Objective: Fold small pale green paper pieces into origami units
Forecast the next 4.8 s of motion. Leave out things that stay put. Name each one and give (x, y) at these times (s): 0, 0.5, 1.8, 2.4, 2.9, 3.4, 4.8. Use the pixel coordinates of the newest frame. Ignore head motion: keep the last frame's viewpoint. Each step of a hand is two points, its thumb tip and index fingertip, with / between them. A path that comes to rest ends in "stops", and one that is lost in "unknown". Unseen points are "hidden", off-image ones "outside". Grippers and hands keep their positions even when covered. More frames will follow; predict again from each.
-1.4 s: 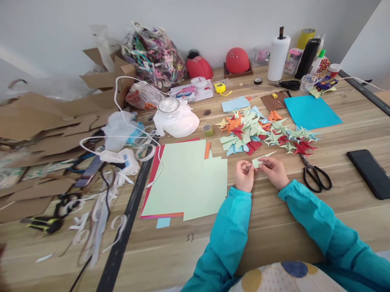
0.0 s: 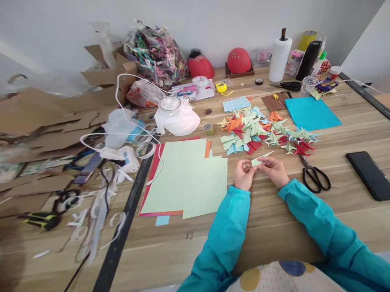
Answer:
left hand: (258, 166)/(250, 163) (257, 165)/(251, 161) (251, 161)/(247, 162) (254, 163)/(255, 155) (253, 162)/(254, 160) (255, 164)/(251, 159) (256, 165)/(251, 159)

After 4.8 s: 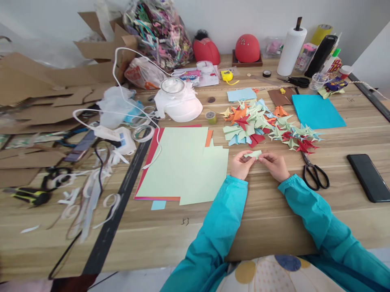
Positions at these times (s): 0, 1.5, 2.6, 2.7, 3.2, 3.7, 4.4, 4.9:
right hand: (259, 159)/(258, 159) (260, 157)/(264, 155) stops

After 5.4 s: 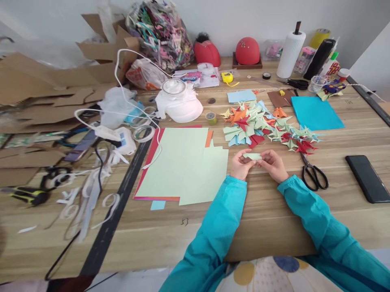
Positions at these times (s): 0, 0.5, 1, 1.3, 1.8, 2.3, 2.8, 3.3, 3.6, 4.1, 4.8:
pale green folded paper piece: (253, 157) (255, 156) (259, 153) (260, 150) (262, 153) (269, 152) (276, 153) (266, 164) (266, 163) (263, 173) (262, 174)
left hand: (258, 161)/(251, 150) (260, 161)/(252, 148) (251, 152)/(248, 150) (252, 154)/(248, 155) (255, 154)/(251, 156) (264, 162)/(258, 151) (257, 158)/(257, 161) (264, 162)/(258, 165) (259, 159)/(256, 164) (261, 166)/(265, 162) (261, 164)/(264, 162)
right hand: (259, 161)/(261, 157) (261, 160)/(263, 155) (268, 153)/(270, 149) (263, 156)/(270, 149) (258, 160)/(256, 161) (263, 158)/(263, 157) (277, 159)/(274, 156) (271, 172)/(265, 166) (272, 171)/(265, 166) (265, 176)/(265, 176) (263, 177)/(265, 177)

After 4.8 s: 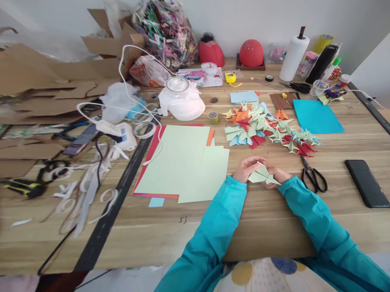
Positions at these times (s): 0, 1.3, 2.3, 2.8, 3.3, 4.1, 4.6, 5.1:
pale green folded paper piece: (262, 175) (262, 175) (265, 163) (261, 160) (269, 154) (271, 160) (278, 155) (279, 155)
left hand: (262, 165)/(265, 163) (260, 160)/(261, 167) (266, 164)/(262, 154) (262, 161)/(258, 152) (261, 161)/(259, 158) (263, 165)/(264, 159) stops
right hand: (263, 178)/(265, 178) (263, 178)/(266, 176) (263, 164)/(265, 167) (266, 166)/(262, 165) (263, 161)/(265, 157) (267, 160)/(268, 157) (273, 161)/(277, 156) (274, 161)/(277, 155)

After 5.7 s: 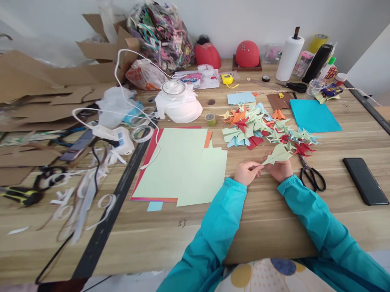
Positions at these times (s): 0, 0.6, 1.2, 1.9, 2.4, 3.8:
pale green folded paper piece: (278, 155) (273, 159) (263, 156) (253, 164) (270, 123) (254, 122)
left hand: (265, 166)/(263, 168) (257, 158)/(252, 159) (247, 153)/(241, 155) (240, 150)/(236, 154) stops
right hand: (274, 162)/(276, 156) (269, 157)/(269, 158) (265, 161)/(269, 158) (255, 171)/(258, 172) (271, 129)/(269, 133) (253, 139)/(251, 133)

